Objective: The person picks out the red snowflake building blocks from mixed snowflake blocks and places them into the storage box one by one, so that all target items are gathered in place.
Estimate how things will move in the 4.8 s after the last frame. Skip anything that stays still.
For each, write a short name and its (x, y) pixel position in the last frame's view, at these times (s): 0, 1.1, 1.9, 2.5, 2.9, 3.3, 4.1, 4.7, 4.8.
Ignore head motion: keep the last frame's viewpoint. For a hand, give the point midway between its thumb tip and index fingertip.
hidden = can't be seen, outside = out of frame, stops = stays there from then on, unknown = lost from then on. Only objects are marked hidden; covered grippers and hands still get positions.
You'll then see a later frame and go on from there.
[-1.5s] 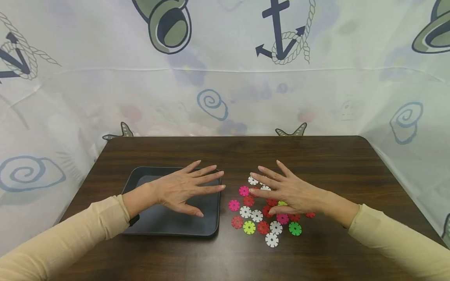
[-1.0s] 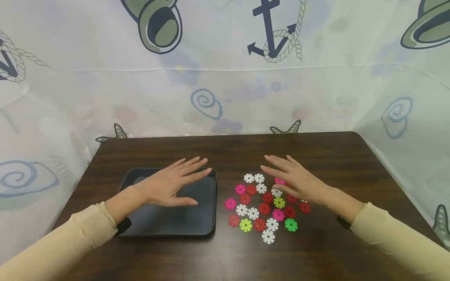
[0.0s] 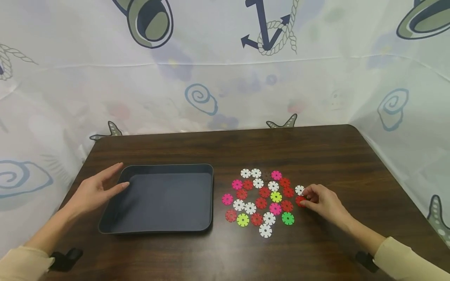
red snowflake block: (300, 201) (301, 200) (292, 184) (215, 169) (173, 168) (150, 175) (147, 183) stops
left hand: (120, 174) (113, 185) (111, 188) stops
right hand: (296, 199) (295, 200) (282, 183) (210, 167) (168, 165) (147, 173) (142, 181) stops

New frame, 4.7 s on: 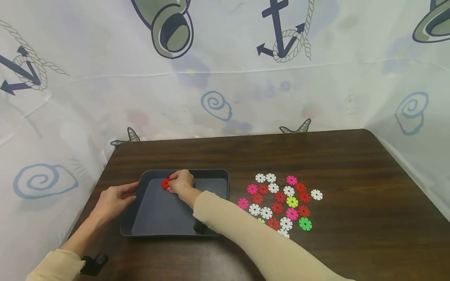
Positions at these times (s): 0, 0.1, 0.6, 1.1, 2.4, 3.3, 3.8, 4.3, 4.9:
right hand: (162, 183) (162, 182) (163, 182) (164, 182) (164, 176) (251, 168) (288, 174) (292, 184) (292, 185)

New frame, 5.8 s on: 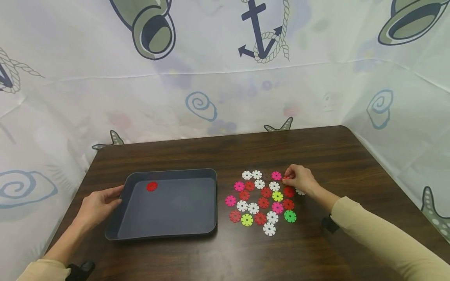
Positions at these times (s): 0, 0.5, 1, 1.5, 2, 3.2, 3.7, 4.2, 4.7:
red snowflake block: (286, 181) (286, 181) (276, 177) (232, 173) (183, 173) (149, 197) stops
right hand: (279, 179) (280, 179) (269, 175) (227, 171) (178, 172) (143, 194) stops

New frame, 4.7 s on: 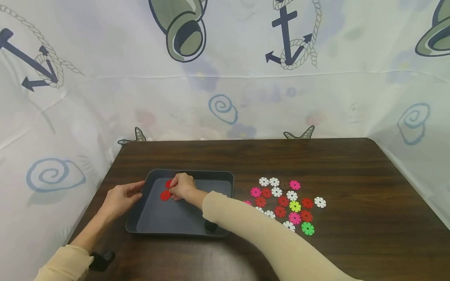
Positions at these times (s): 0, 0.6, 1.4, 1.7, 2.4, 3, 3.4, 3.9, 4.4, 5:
right hand: (165, 190) (170, 182) (212, 173) (233, 172) (277, 179) (300, 191) (301, 198) (302, 201) (299, 199) (298, 198)

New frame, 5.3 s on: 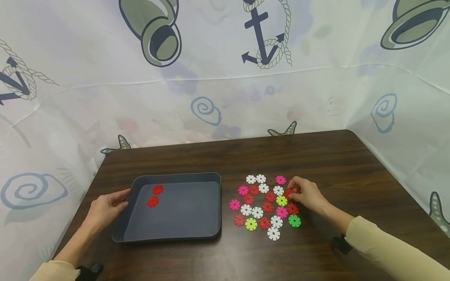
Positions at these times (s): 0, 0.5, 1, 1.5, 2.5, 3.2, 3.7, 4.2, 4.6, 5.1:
red snowflake block: (290, 194) (280, 190) (253, 191) (209, 200) (151, 213) stops
right hand: (283, 192) (274, 189) (247, 190) (203, 198) (146, 211) (142, 210) (143, 211) (143, 211) (147, 206) (159, 201)

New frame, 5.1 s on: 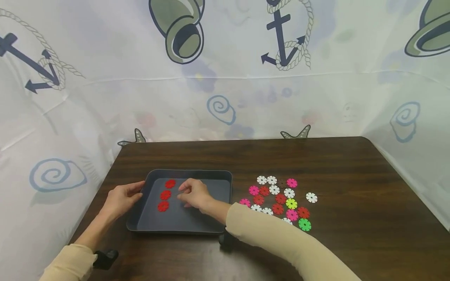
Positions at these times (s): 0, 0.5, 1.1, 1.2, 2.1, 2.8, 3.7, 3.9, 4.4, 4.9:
right hand: (173, 194) (195, 190) (227, 189) (232, 189) (274, 191) (296, 200) (297, 209) stops

